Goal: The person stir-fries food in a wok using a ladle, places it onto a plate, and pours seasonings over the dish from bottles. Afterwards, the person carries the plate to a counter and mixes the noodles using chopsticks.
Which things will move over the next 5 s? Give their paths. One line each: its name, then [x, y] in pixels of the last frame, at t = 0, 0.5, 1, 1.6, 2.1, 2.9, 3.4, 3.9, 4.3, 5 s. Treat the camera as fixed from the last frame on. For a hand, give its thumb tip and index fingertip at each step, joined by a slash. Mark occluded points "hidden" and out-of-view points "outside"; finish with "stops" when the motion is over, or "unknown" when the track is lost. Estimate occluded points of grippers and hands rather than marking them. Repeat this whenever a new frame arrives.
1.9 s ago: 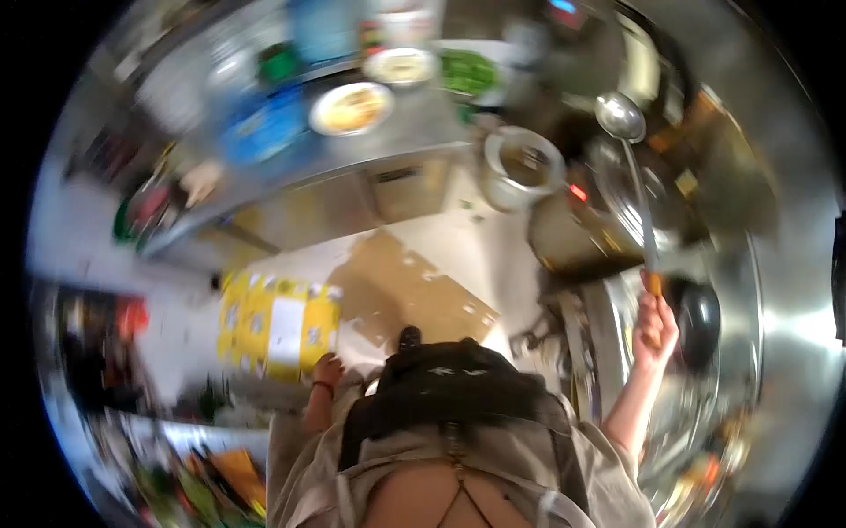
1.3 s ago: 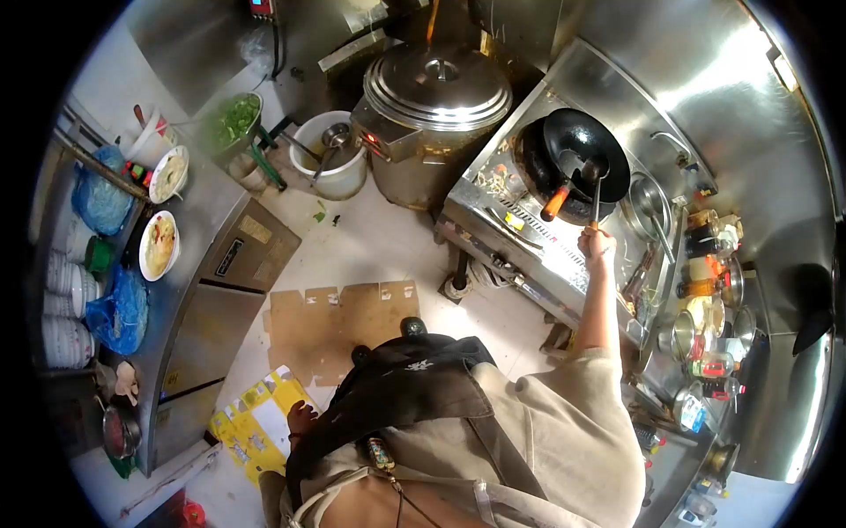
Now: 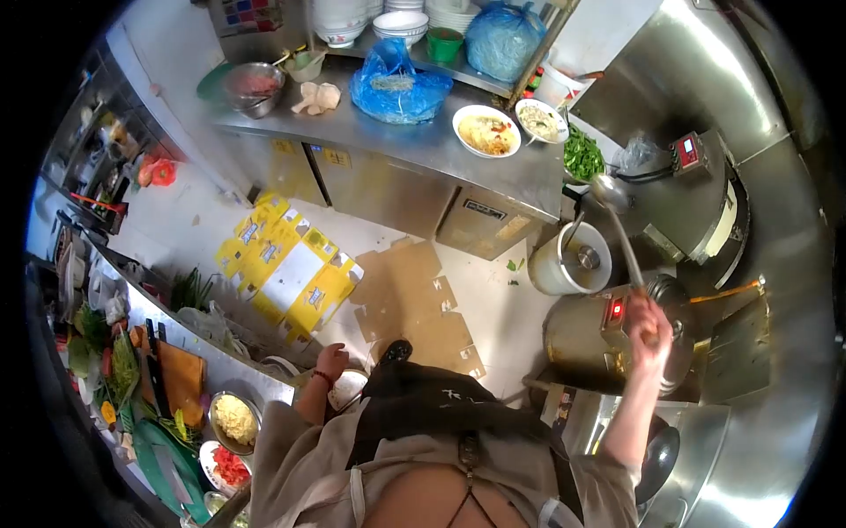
long steel ladle: [627, 253] [536, 145] [586, 158] [665, 480] [646, 473] hidden hidden hidden hidden hidden
white bowl of noodles with potato shreds and red chili: [486, 132] [486, 132] [486, 132] [486, 132] [486, 132] [486, 132] [486, 132] [485, 131] [468, 121] [196, 182]
left hand: [346, 355]/[343, 346] [337, 368]/[335, 363] [356, 341]/[353, 334] [422, 344]/[421, 335] [416, 342]/[412, 333] [451, 155]/[450, 155] [455, 140]/[451, 144] [451, 123]/[458, 134] [433, 113]/[434, 123] [182, 212]/[184, 211]
right hand: [652, 303]/[639, 289] [545, 175]/[545, 176] [620, 213]/[600, 199] [637, 497]/[638, 491] [622, 483]/[633, 489] [566, 187]/[572, 186] [516, 95]/[509, 103] [525, 121]/[512, 128] [511, 106]/[500, 117] [270, 140]/[272, 149]

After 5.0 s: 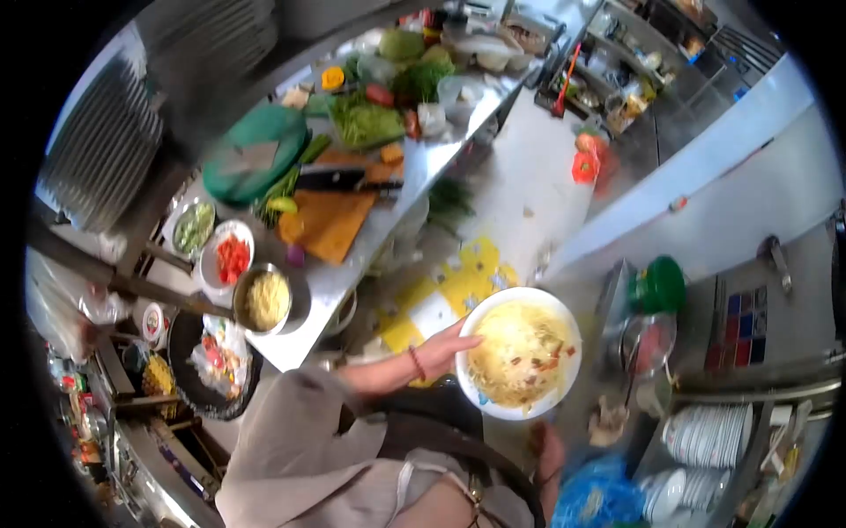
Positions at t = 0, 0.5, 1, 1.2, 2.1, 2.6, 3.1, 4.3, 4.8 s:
white bowl of noodles with potato shreds and red chili: [518, 352] [482, 176] [507, 90] [502, 75] [501, 74] [511, 57] [558, 42] [583, 27] [561, 16]
pair of dark brown chopsticks: hidden hidden hidden hidden outside outside [595, 42] [608, 32] [576, 9]
left hand: [479, 340]/[490, 319] [456, 173]/[458, 177] [490, 83]/[490, 91] [486, 70]/[488, 76] [510, 74]/[499, 82] [505, 55]/[500, 60] [549, 36]/[545, 39] [576, 23]/[572, 24] [556, 12]/[552, 13]
right hand: [546, 433]/[540, 423] [591, 194]/[588, 194] [570, 38]/[568, 38] outside outside outside [595, 39]/[591, 39] [610, 29]/[607, 31] [574, 7]/[573, 8]

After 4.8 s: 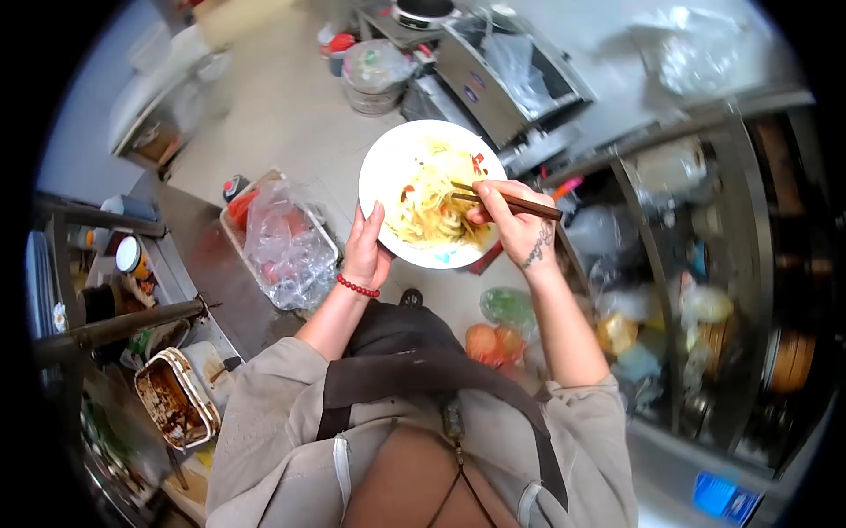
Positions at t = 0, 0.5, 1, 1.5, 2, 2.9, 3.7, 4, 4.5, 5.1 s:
white bowl of noodles with potato shreds and red chili: [432, 194] [354, 72] [283, 8] outside outside outside outside outside stops
pair of dark brown chopsticks: [505, 201] outside outside outside outside outside hidden hidden hidden outside
left hand: [374, 203]/[384, 186] [306, 77]/[311, 73] [246, 17]/[252, 18] outside outside outside outside outside stops
right hand: [496, 188]/[490, 187] outside outside outside outside outside unknown

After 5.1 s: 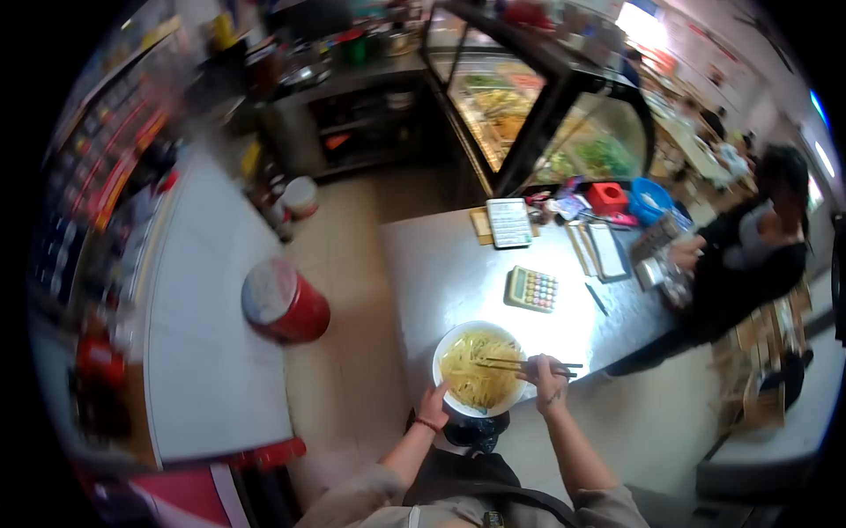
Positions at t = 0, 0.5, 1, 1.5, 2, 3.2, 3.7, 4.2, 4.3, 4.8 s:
pair of dark brown chopsticks: [527, 366] [519, 376] [523, 390] [544, 390] [543, 389] [504, 356] [493, 350] [514, 338] [508, 337] [516, 369]
left hand: [447, 380]/[450, 374] [436, 370]/[444, 364] [445, 380]/[447, 360] [433, 383]/[428, 369] [374, 403]/[371, 393] [359, 419]/[354, 410] [356, 416]/[351, 406] [360, 416]/[353, 406] stops
right hand: [543, 355]/[532, 359] [521, 365]/[516, 364] [533, 378]/[529, 373] [561, 380]/[548, 382] [546, 380]/[537, 378] [505, 346]/[502, 348] [493, 336]/[489, 342] [519, 325]/[510, 332] [508, 325]/[500, 333] [520, 357]/[512, 357]

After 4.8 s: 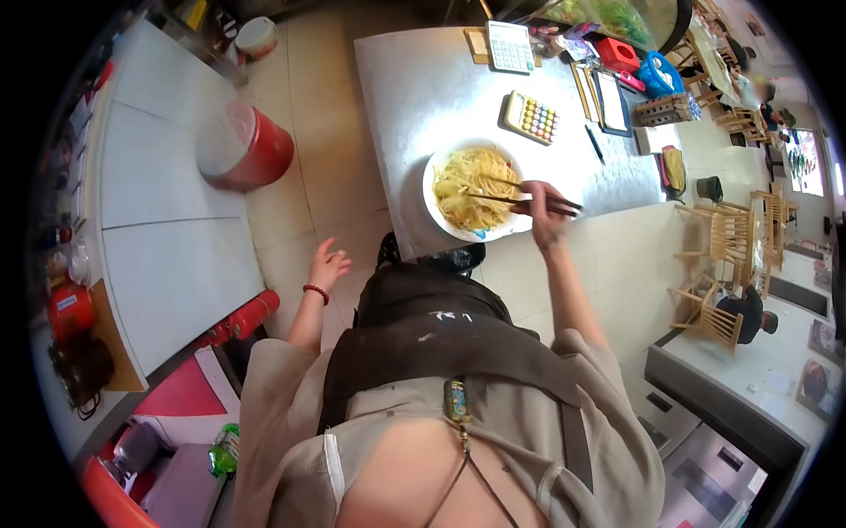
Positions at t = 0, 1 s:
pair of dark brown chopsticks: [525, 198] [505, 182]
right hand: [531, 185]/[521, 184] [514, 169]/[504, 172]

